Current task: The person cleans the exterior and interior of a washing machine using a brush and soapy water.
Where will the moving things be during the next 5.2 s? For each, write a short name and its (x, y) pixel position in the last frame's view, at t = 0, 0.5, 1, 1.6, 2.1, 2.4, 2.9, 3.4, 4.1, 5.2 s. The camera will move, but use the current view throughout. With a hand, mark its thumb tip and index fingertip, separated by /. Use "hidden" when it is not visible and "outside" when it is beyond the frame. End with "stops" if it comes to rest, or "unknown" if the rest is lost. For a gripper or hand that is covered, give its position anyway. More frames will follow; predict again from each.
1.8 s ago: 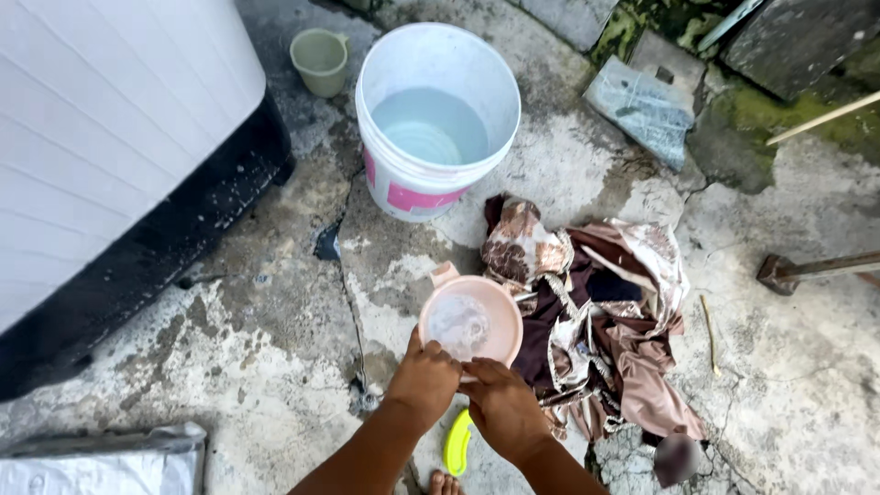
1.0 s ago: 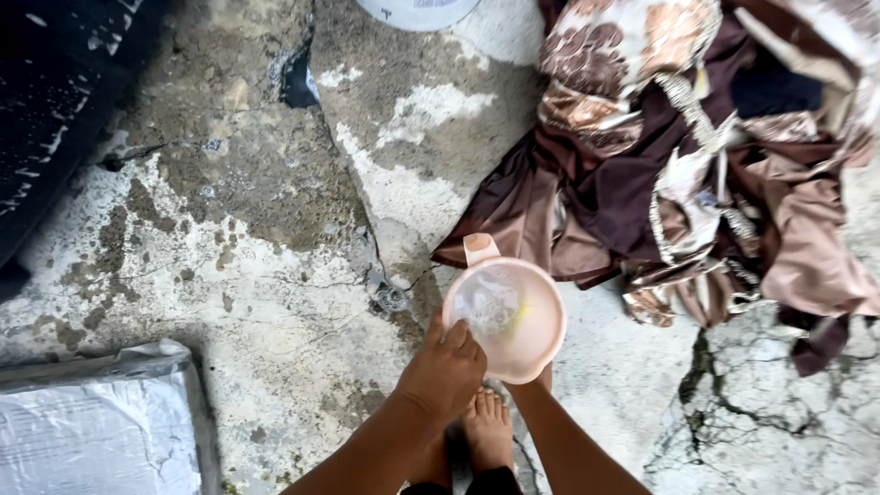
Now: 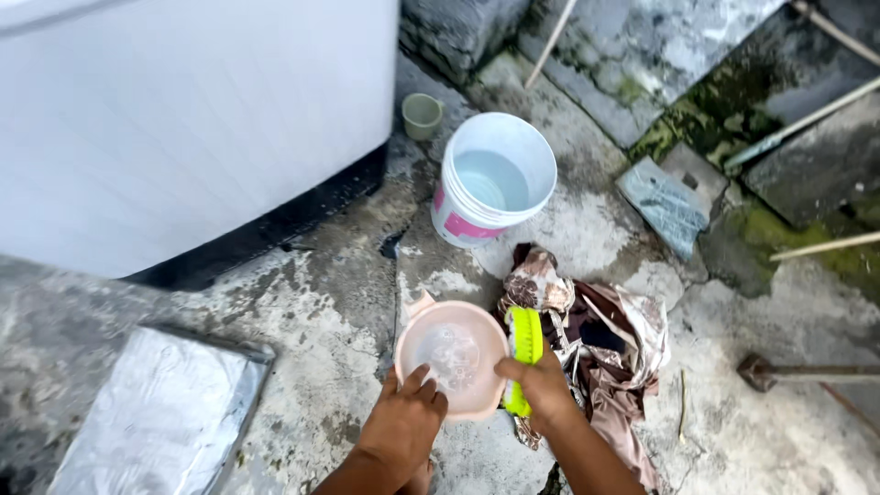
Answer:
pink plastic water dipper: (451, 359) (160, 291) outside outside outside outside outside outside outside outside
lime green scrub brush: (523, 359) (302, 268) outside outside outside outside outside outside outside outside
left hand: (428, 420)/(432, 396) (137, 409)/(176, 386) outside outside outside outside outside outside outside outside
right hand: (498, 368)/(509, 339) (264, 272)/(291, 230) outside outside outside outside outside outside outside outside

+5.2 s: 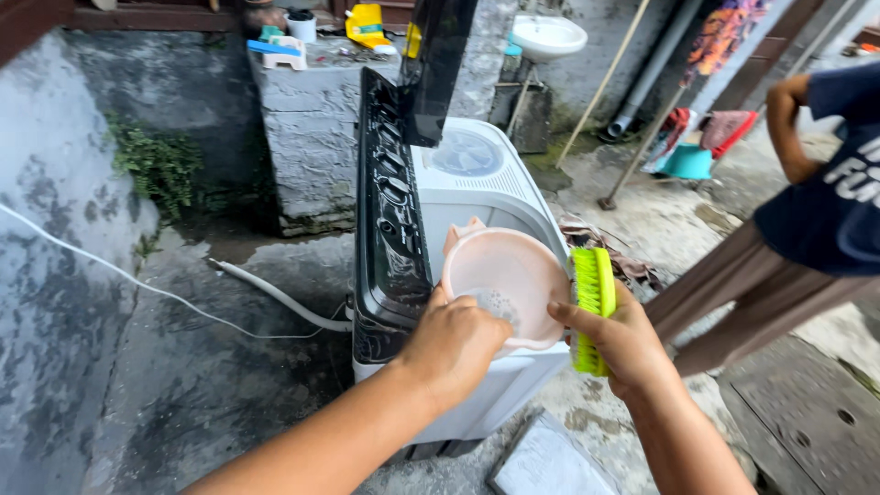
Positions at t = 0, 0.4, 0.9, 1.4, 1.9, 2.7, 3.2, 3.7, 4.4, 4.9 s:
pink plastic water dipper: (505, 287) (529, 313) (566, 379) (583, 365) (552, 341) (633, 355) (594, 332) (515, 331) (565, 375) (559, 350)
lime green scrub brush: (594, 311) (599, 364) (663, 419) (605, 373) (555, 374) (635, 370) (592, 364) (524, 367) (594, 399) (571, 400)
left hand: (498, 342)/(500, 348) (507, 366)/(508, 371) (547, 436)/(551, 443) (509, 386)/(524, 336) (490, 364)/(493, 359) (559, 366)/(555, 358) (539, 362)/(534, 366) (480, 375)/(486, 364) (503, 368)/(502, 366) (493, 369)/(493, 365)
right hand: (555, 311)/(568, 285) (623, 324)/(589, 335) (623, 434)/(642, 381) (599, 408)/(616, 372) (563, 401)/(542, 371) (634, 401)/(637, 363) (609, 395)/(588, 351) (532, 396)/(508, 358) (579, 432)/(586, 386) (579, 431)/(558, 391)

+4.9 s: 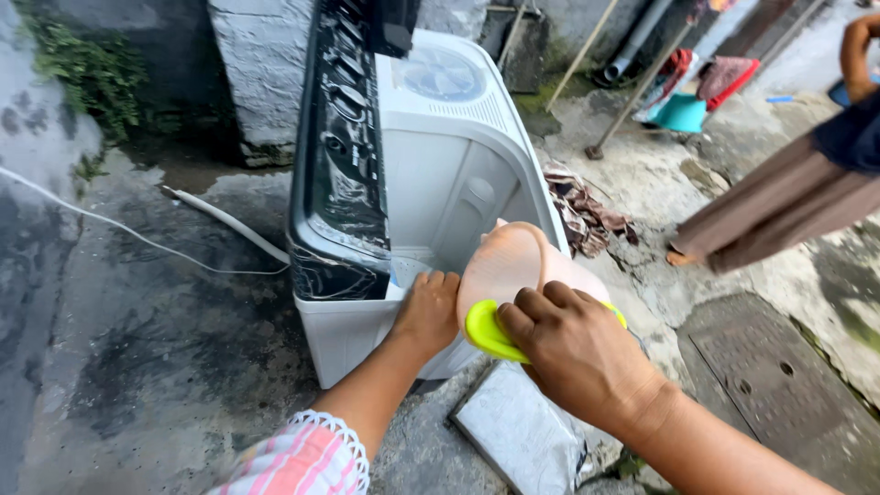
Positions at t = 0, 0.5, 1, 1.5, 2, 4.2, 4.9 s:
pink plastic water dipper: (514, 278) (498, 288) (433, 234) (526, 357) (464, 402) hidden hidden
lime green scrub brush: (523, 330) (509, 274) (432, 257) (601, 370) (506, 429) (507, 300) (469, 294)
left hand: (456, 305)/(456, 301) (385, 298)/(427, 270) (405, 255)/(401, 220) (424, 311)/(423, 271) (461, 307)/(457, 270) unknown
right hand: (529, 362)/(508, 321) (500, 319)/(511, 263) (444, 298)/(442, 248) (565, 382)/(579, 331) (515, 400)/(503, 399) (484, 303)/(512, 299) (452, 293)/(472, 287)

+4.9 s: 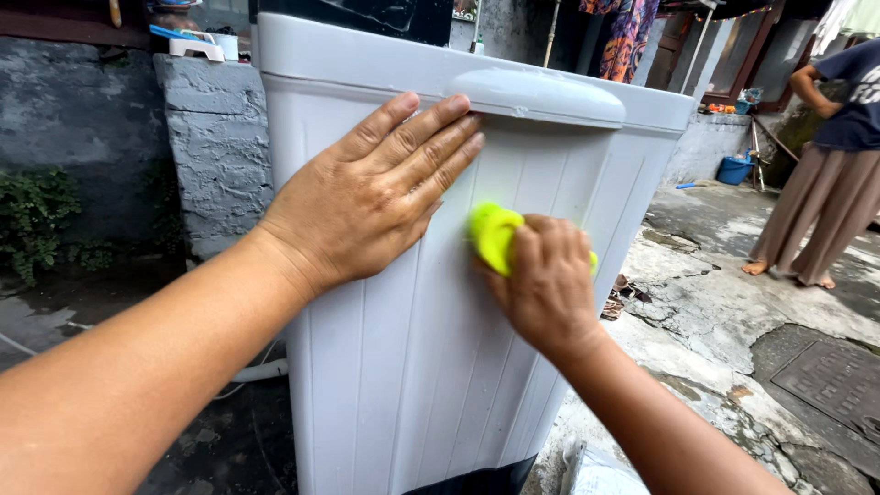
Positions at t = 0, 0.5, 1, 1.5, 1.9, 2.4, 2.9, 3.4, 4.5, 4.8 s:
lime green scrub brush: (516, 243) (509, 202) (513, 212) (513, 298) (460, 317) (455, 306) (475, 294) (465, 275) (625, 91) (628, 116)
left hand: (437, 204)/(477, 137) (458, 282)/(483, 124) (464, 275)/(473, 108) (470, 246)/(469, 104) (469, 240)/(470, 108) (468, 241)/(469, 109) (471, 237)/(471, 109) (474, 229)/(476, 107) (478, 236)/(466, 78) (483, 232)/(465, 73)
right hand: (485, 256)/(517, 223) (472, 220)/(510, 179) (474, 235)/(506, 195) (484, 311)/(499, 275) (438, 344)/(446, 302) (436, 326)/(447, 287) (445, 323)/(464, 283) (431, 299)/(454, 261) (591, 101)/(646, 104) (600, 133)/(628, 127)

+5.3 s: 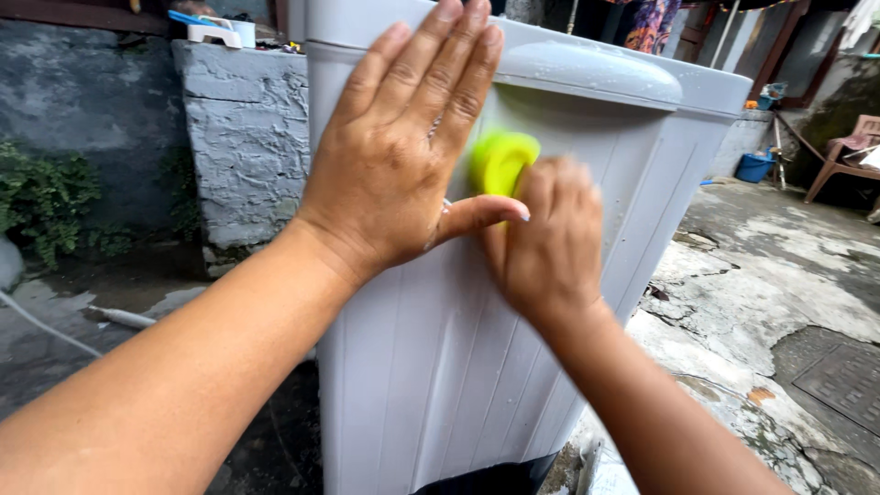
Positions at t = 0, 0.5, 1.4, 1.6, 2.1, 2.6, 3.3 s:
lime green scrub brush: (510, 170) (442, 247) (375, 367) (396, 264) (400, 331) (386, 374) (435, 368)
left hand: (532, 215)/(490, 30) (453, 126)/(463, 44) (430, 179)/(462, 79) (425, 184)/(460, 112) (415, 243)/(467, 197) (417, 244)/(469, 206) (440, 264)/(499, 201)
right hand: (475, 210)/(518, 172) (398, 288)/(430, 239) (348, 390)/(342, 341) (358, 315)/(369, 272) (375, 380)/(373, 338) (363, 419)/(355, 375) (390, 409)/(399, 361)

